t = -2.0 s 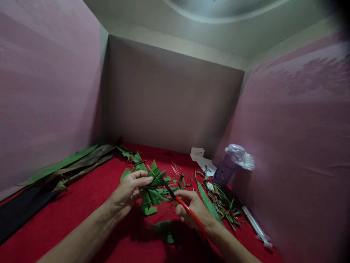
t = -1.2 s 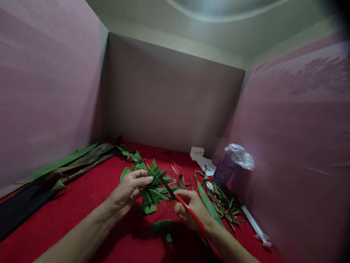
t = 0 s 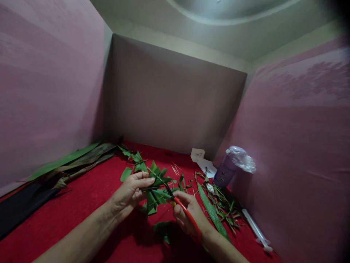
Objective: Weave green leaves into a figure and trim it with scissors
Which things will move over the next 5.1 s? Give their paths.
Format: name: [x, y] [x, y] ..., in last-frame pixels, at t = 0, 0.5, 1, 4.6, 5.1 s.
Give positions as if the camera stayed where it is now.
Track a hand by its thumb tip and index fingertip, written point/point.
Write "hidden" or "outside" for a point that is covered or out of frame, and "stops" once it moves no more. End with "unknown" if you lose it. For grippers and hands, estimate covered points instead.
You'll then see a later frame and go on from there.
right hand: [175, 207]/[170, 206] [173, 206]/[170, 205] [170, 207]/[170, 207] [170, 211]/[167, 210] [168, 210]/[172, 214]

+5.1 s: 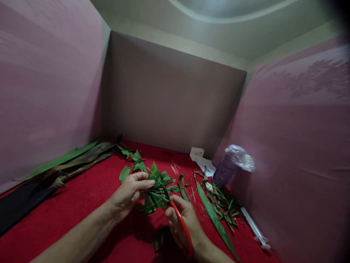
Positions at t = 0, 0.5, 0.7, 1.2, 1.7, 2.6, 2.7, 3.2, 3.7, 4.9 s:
woven green leaf figure: [155, 188] [155, 188] [155, 189] [151, 186] [158, 212] [165, 186] [165, 185] [157, 179] [152, 174] [174, 183]
red and yellow handled scissors: [172, 204] [172, 204] [172, 204] [189, 188] [192, 192] [197, 188] [196, 188] [195, 185] [181, 192] [194, 194]
left hand: [156, 182]/[150, 181] [155, 182]/[150, 181] [156, 182]/[150, 181] [154, 181]/[152, 176] [163, 206]/[163, 197] [160, 184]/[160, 180] [161, 188]/[160, 181] [153, 181]/[152, 175] [149, 178]/[145, 173] [161, 192]/[160, 180]
right hand: [167, 209]/[171, 213] [165, 209]/[169, 213] [166, 207]/[170, 213] [181, 187]/[181, 185] [181, 187]/[178, 188] [184, 190]/[186, 181] [184, 190]/[185, 181] [183, 185]/[185, 180] [184, 196]/[180, 191] [182, 188]/[182, 189]

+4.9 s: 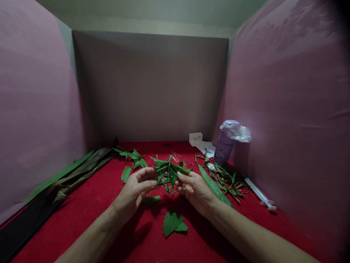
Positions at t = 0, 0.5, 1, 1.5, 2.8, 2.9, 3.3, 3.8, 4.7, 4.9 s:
woven green leaf figure: [170, 171] [165, 175] [161, 178] [160, 179] [161, 181] [161, 181] [161, 182] [161, 181] stops
left hand: [158, 182]/[156, 172] [166, 183]/[166, 176] [167, 186]/[167, 179] [165, 187]/[165, 182] [167, 188]/[167, 182] [167, 188]/[167, 183] [167, 190]/[166, 183] [166, 190]/[164, 185] [163, 188]/[162, 184] [162, 189]/[162, 183]
right hand: [178, 174]/[179, 175] [174, 179]/[173, 176] [171, 189]/[172, 183] [173, 187]/[173, 182] [171, 186]/[175, 182] [170, 187]/[175, 182] [170, 187]/[175, 183] [170, 189]/[175, 183] [172, 186]/[174, 179] [173, 185]/[174, 179]

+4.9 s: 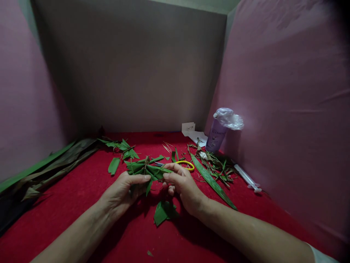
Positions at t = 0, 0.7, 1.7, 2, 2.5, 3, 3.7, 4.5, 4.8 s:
woven green leaf figure: [148, 171] [149, 172] [153, 171] [152, 171] [153, 173] [156, 170] [155, 169] [155, 170] [153, 168]
left hand: [152, 179]/[152, 173] [155, 182]/[156, 174] [141, 162]/[141, 164] [143, 164]/[140, 165] [144, 164]/[140, 166] [149, 173]/[143, 169] [148, 172]/[140, 164] [145, 167]/[142, 167] [142, 166]/[140, 165]
right hand: [164, 175]/[165, 169] [165, 173]/[168, 167] [167, 169]/[172, 162] [166, 170]/[171, 163] [166, 170]/[170, 164] [169, 168]/[173, 162] [169, 168]/[173, 162] [169, 169]/[173, 162] [178, 155]/[173, 160]

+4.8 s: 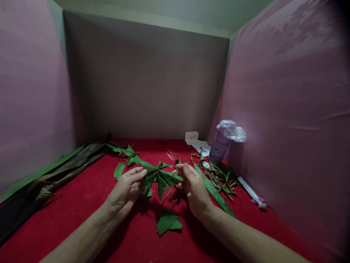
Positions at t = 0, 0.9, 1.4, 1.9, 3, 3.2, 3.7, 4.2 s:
woven green leaf figure: [159, 175] [165, 191] [164, 193] [162, 200] [163, 203] stops
left hand: [149, 173]/[147, 171] [158, 179]/[160, 178] [152, 173]/[152, 167] [164, 190]/[168, 184] [163, 190]/[164, 191] [162, 188]/[162, 189] [163, 188]/[163, 189] [163, 190]/[165, 190]
right hand: [183, 164]/[178, 168] [169, 181]/[167, 176] [167, 184]/[167, 182] [164, 187]/[164, 188] [168, 182]/[169, 187] [168, 181]/[171, 188] [166, 186]/[168, 189] [167, 186]/[169, 189]

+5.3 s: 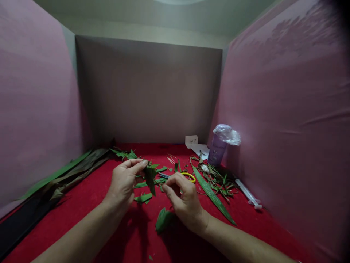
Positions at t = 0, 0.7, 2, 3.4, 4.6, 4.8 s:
woven green leaf figure: [149, 175] [166, 171] [155, 174] [152, 173] [167, 166] [173, 160]
left hand: [150, 161]/[144, 162] [159, 157]/[154, 156] [157, 176]/[156, 171] [156, 172]/[158, 168] [131, 176]/[133, 157] [137, 170]/[138, 157]
right hand: [164, 187]/[164, 191] [167, 179]/[167, 176] [159, 195]/[160, 191] [172, 172]/[163, 166] [179, 168]/[176, 167] [182, 159]/[180, 159]

